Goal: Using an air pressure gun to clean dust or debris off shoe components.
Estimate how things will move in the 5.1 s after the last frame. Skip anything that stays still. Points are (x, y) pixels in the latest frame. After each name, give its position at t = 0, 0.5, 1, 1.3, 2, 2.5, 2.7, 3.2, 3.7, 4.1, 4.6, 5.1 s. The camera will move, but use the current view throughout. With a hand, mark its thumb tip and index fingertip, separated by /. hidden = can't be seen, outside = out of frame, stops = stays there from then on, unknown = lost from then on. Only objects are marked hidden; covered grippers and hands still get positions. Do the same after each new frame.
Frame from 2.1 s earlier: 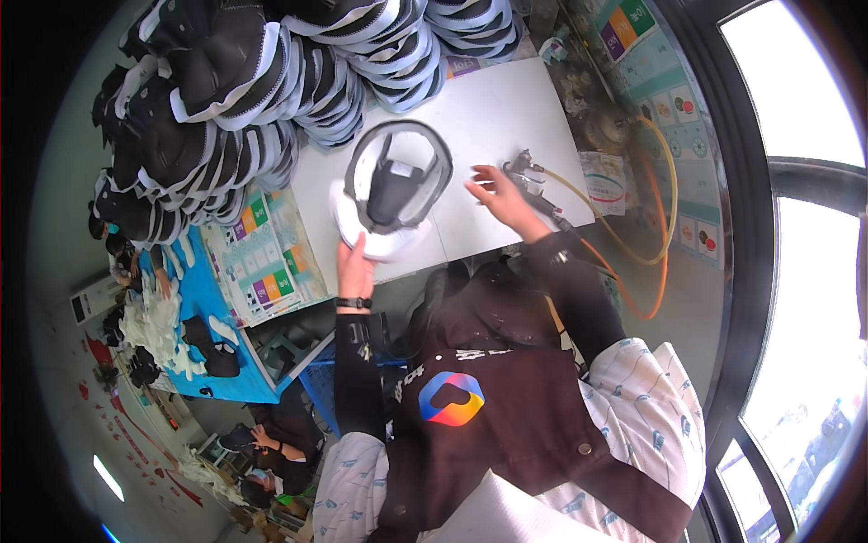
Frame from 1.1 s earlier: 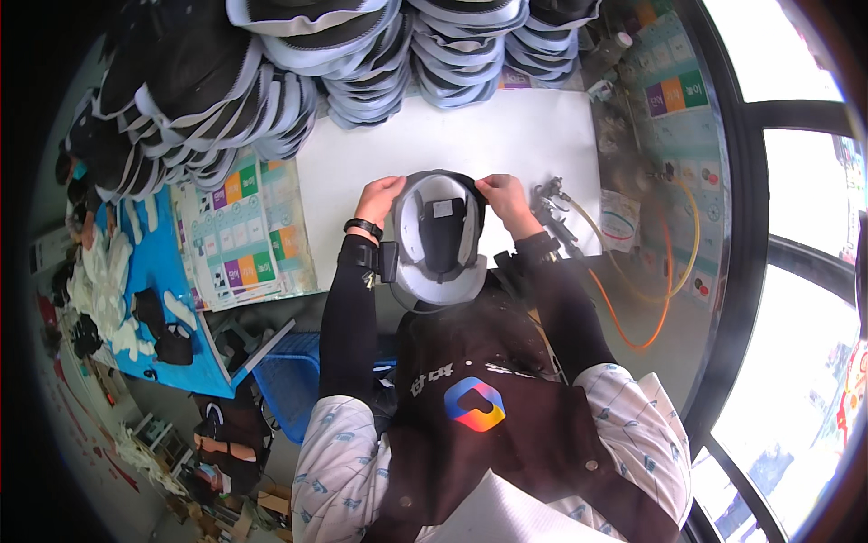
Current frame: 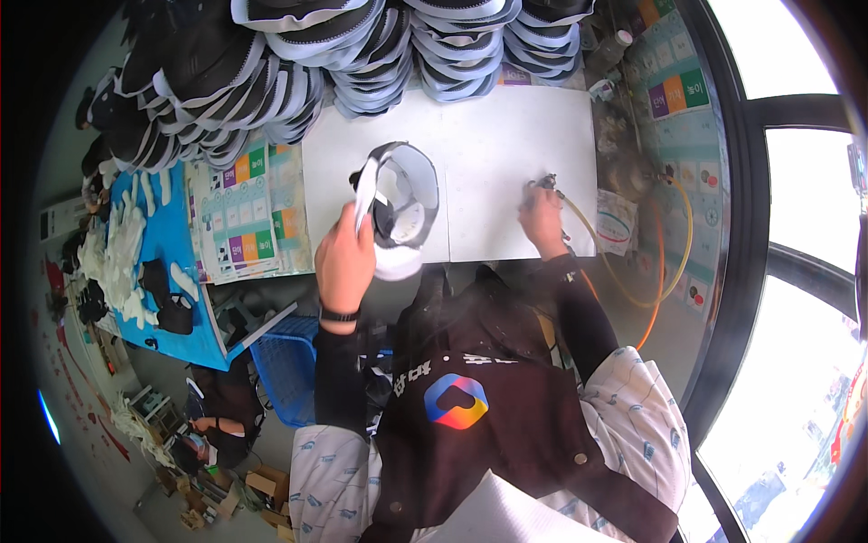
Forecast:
black shoe upper with grey lining: (397, 206) (424, 202) (436, 203) (436, 202) (427, 216) (438, 203) (436, 204) (398, 193) (427, 222) stops
air pressure gun with hoses: (541, 195) (543, 196) (485, 219) (490, 209) (474, 233) (480, 230) (478, 229) (499, 223) (491, 247) (489, 249) (495, 238) (490, 242)
left hand: (369, 218)/(359, 213) (406, 189)/(399, 180) (439, 177)/(424, 172) (441, 178)/(425, 174) (420, 197)/(404, 196) (444, 171)/(429, 164) (439, 176)/(423, 169) (359, 178)/(354, 163) (433, 163)/(437, 154) (433, 157)/(436, 146) (442, 151)/(436, 144) (440, 154)/(436, 146)
right hand: (519, 208)/(529, 192) (547, 217)/(547, 197) (497, 230)/(489, 221) (504, 224)/(495, 215) (487, 239)/(478, 230) (493, 241)/(485, 235) (493, 236)/(485, 231) (511, 239)/(506, 228) (505, 260)/(496, 248) (501, 261)/(495, 252) (508, 253)/(500, 242) (501, 258)/(492, 246)

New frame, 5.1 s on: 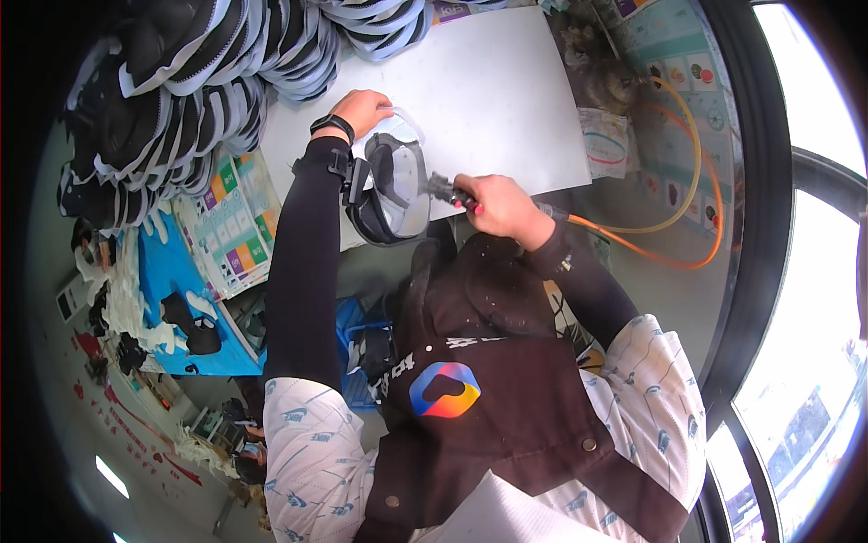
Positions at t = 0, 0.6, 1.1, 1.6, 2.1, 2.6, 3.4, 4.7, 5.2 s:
black shoe upper with grey lining: (392, 182) (392, 184) (396, 184) (357, 136) (412, 151) (401, 149) (278, 216) (357, 99) (343, 130)
air pressure gun with hoses: (453, 194) (445, 216) (458, 221) (496, 160) (511, 153) (563, 173) (534, 167) (462, 142) (443, 172)
left hand: (390, 113)/(386, 107) (388, 117)/(384, 110) (391, 117)/(385, 110) (304, 158)/(294, 148) (428, 201)/(418, 181) (383, 144)/(390, 135) (243, 239)/(217, 225) (419, 102)/(410, 95) (399, 130)/(387, 121)
right hand: (474, 209)/(462, 197) (464, 217)/(456, 209) (475, 225)/(470, 217) (515, 186)/(503, 168) (522, 177)/(516, 161) (566, 199)/(563, 181) (543, 189)/(538, 174) (476, 161)/(468, 147) (458, 184)/(450, 180)

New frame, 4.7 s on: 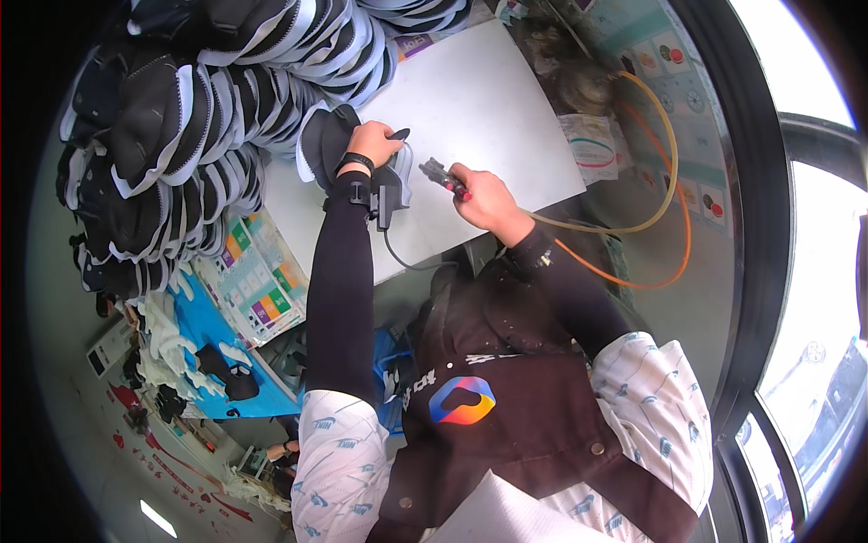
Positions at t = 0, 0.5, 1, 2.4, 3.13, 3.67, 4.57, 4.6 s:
black shoe upper with grey lining: (342, 152) (334, 186) (335, 213) (350, 254) (333, 248) (343, 240) (354, 245) (355, 246)
air pressure gun with hoses: (445, 179) (431, 213) (432, 232) (429, 255) (443, 202) (493, 151) (494, 182) (494, 182)
left hand: (400, 143)/(391, 137) (385, 176)/(373, 168) (386, 205)/(375, 199) (391, 264)/(377, 260) (336, 240)/(328, 241) (323, 264)/(314, 263) (334, 282)/(322, 277) (335, 282)/(322, 277)
right hand: (461, 195)/(453, 182) (449, 221)/(441, 218) (456, 231)/(445, 224) (449, 261)/(448, 260) (465, 212)/(458, 199) (503, 167)/(503, 148) (391, 250)/(401, 217) (385, 252)/(397, 221)

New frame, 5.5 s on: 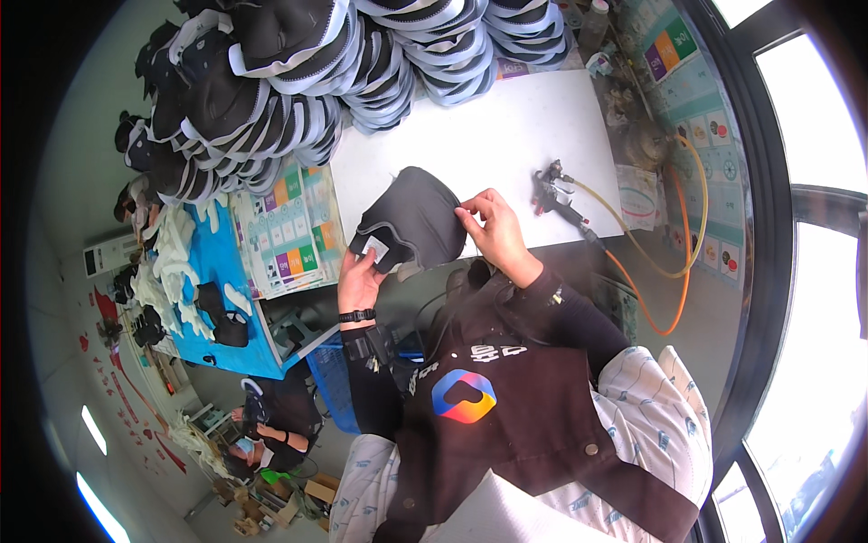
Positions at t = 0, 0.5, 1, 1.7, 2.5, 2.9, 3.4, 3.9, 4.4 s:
black shoe upper with grey lining: (411, 220) (399, 204) (437, 202) (435, 187) (431, 186) (419, 196) (414, 206) stops
air pressure gun with hoses: (556, 197) (551, 186) (561, 183) (526, 200) (540, 211) (541, 217) (539, 197) (539, 202) (517, 218)
left hand: (370, 249)/(368, 233) (361, 247)/(363, 232) (407, 226)/(403, 218) (411, 220)/(407, 212) (398, 206)/(390, 200) (371, 192)/(370, 180) (366, 205)/(371, 197) stops
right hand: (459, 213)/(467, 208) (530, 196)/(546, 170) (563, 202)/(567, 182) (530, 223)/(525, 216) (539, 237)/(532, 229) (548, 234)/(537, 221) (542, 219)/(537, 209) (545, 225)/(537, 217) (525, 242)/(516, 230)

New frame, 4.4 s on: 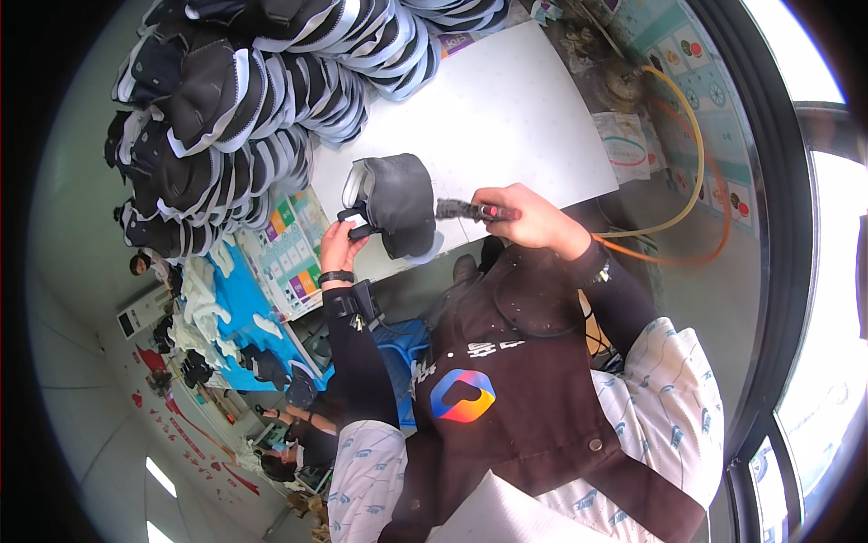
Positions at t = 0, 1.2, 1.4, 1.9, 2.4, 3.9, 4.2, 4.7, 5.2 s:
black shoe upper with grey lining: (392, 205) (389, 214) (397, 212) (387, 255) (270, 266) (221, 280) stops
air pressure gun with hoses: (473, 210) (486, 210) (490, 195) (534, 132) (528, 128) (533, 137) stops
black shoe upper with grey lining: (203, 98) (203, 98) (203, 98) (203, 98) (203, 98) (103, 213) (237, 252) (390, 203) (364, 216)
left hand: (350, 221)/(353, 217) (348, 240)/(342, 228) (351, 236)/(345, 225) (345, 294)/(343, 291) (243, 307)/(245, 307) (84, 208)/(93, 206) (174, 297)/(163, 289) (339, 284)/(329, 274) (363, 283)/(317, 284)
right hand: (494, 230)/(483, 220) (514, 218)/(496, 210) (514, 203)/(499, 194) (549, 140)/(538, 112) (508, 162)/(499, 149) (497, 223)/(492, 206) (350, 199)/(350, 175) (359, 223)/(352, 213) (379, 241)/(359, 220)

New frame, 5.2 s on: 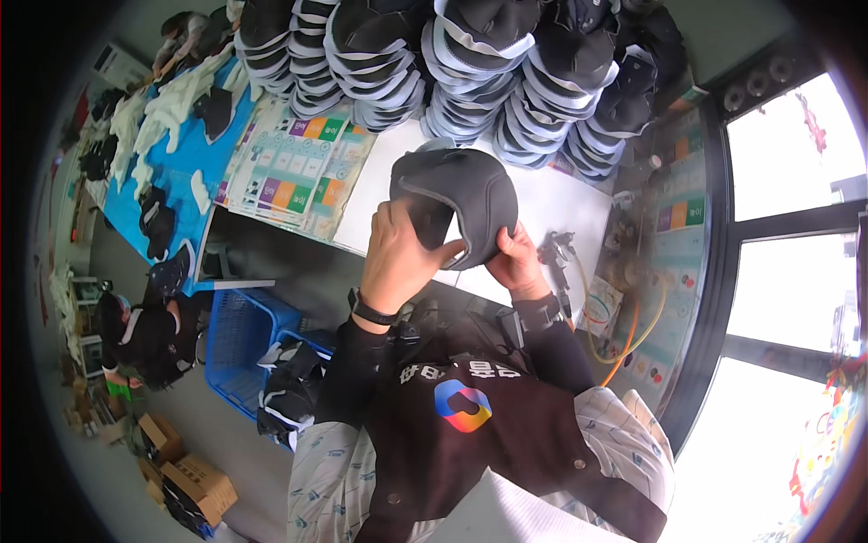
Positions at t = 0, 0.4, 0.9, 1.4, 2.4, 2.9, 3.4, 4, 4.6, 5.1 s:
black shoe upper with grey lining: (456, 204) (460, 209) (434, 219) (461, 262) (444, 272) (445, 270) (443, 285) (409, 316) (407, 239) (448, 236)
left hand: (454, 244)/(419, 208) (389, 208)/(400, 197) (404, 237)/(403, 226) (415, 229)/(416, 206) (439, 238)/(436, 236) (443, 235)/(436, 230) (436, 252)/(434, 246) (400, 260)/(389, 274) (377, 191)/(376, 188) (487, 200)/(482, 193)
right hand: (503, 233)/(486, 206) (529, 227)/(512, 203) (476, 285)/(476, 272) (498, 278)/(490, 262) (482, 257)/(487, 255) (488, 260)/(487, 248) (486, 265)/(488, 256) (431, 332)/(423, 311) (465, 288)/(460, 282) (514, 268)/(524, 253)

